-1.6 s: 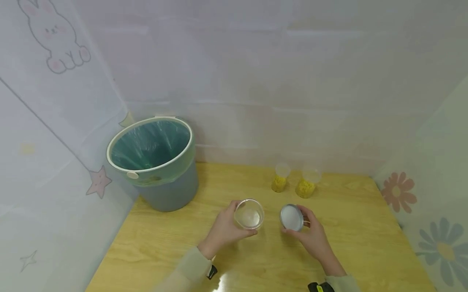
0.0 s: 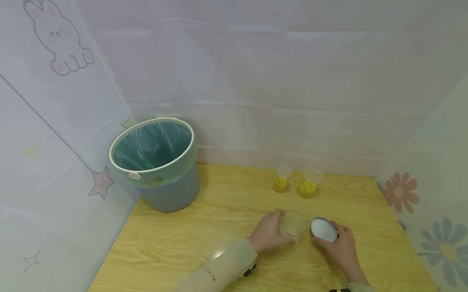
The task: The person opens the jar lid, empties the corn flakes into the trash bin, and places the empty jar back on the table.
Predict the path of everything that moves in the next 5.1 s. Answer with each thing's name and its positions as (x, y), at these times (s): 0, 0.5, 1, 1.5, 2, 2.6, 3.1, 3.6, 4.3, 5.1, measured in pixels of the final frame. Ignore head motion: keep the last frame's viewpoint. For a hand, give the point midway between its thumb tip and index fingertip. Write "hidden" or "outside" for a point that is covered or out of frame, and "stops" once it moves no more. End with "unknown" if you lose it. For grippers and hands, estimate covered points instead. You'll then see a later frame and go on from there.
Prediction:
short wide clear plastic jar: (294, 225) (300, 231) (303, 233) stops
silver lid with white lining: (324, 230) (331, 234) stops
left hand: (296, 229) (303, 234) (306, 236) (309, 237) (311, 230) (300, 219) (290, 217) (282, 219) (275, 221) (274, 220)
right hand: (329, 231) (338, 235) (339, 237) (337, 236) (340, 232) (344, 217) (340, 203) (334, 187) (324, 182) (318, 181)

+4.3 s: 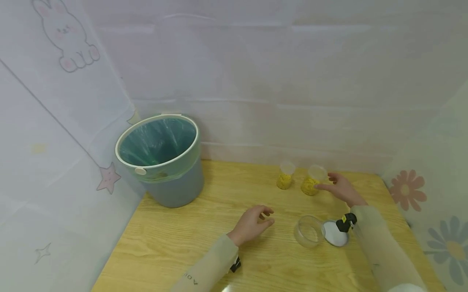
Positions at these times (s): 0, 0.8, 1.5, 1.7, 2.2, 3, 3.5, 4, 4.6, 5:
larger clear jar of corn flakes: (313, 182) (313, 182) (315, 180) (316, 177) (308, 168) (282, 177) (267, 185) (267, 187) (269, 191) (268, 194)
larger translucent plastic lid: (318, 172) (318, 172) (320, 168) (321, 165) (312, 157) (286, 164) (268, 173) (270, 177) (272, 181) (270, 183)
left hand: (279, 218) (278, 216) (277, 212) (277, 208) (274, 200) (277, 190) (278, 191) (279, 193) (280, 198) (279, 198)
right hand: (328, 180) (323, 179) (328, 175) (326, 176) (318, 170) (292, 175) (275, 185) (272, 180) (265, 181) (265, 185)

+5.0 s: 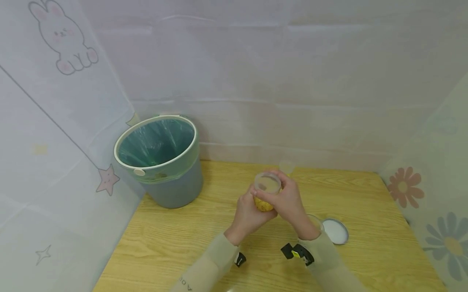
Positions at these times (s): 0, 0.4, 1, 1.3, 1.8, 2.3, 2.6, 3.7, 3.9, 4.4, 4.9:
left hand: (277, 197) (279, 199) (280, 206) (280, 208) (278, 205) (280, 207) (281, 208) (274, 203) (274, 203) (279, 207) (275, 206)
right hand: (263, 184) (262, 187) (263, 190) (267, 190) (277, 191) (266, 194) (264, 192) (274, 189) (270, 190) (265, 190) (274, 188)

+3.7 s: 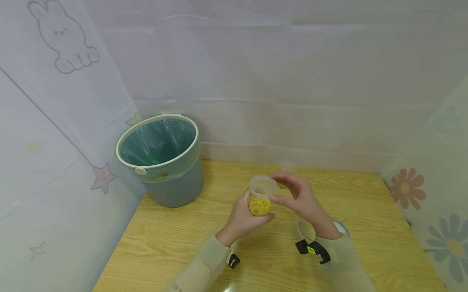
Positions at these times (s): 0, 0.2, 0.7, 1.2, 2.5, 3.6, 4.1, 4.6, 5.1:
right hand: (275, 189) (271, 189) (266, 190) (275, 188) (277, 189) (269, 190) (273, 190) (268, 191) (274, 190)

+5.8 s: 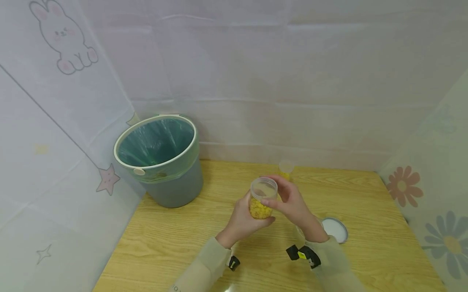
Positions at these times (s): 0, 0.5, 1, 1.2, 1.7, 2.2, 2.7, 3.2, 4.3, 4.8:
larger clear jar of corn flakes: (262, 200) (261, 201) (259, 200) (257, 199) (251, 196) (242, 192) (218, 189) (200, 184) (146, 169) (133, 161)
larger translucent plastic lid: (264, 187) (268, 180) (278, 177) (280, 178) (282, 179) (281, 181) (279, 184) (277, 187) stops
left hand: (276, 206) (275, 208) (272, 211) (270, 209) (264, 205) (255, 201) (233, 196) (213, 187) (156, 166) (139, 157)
right hand: (267, 190) (273, 180) (280, 178) (283, 179) (284, 180) (282, 181) (281, 184) (280, 187) stops

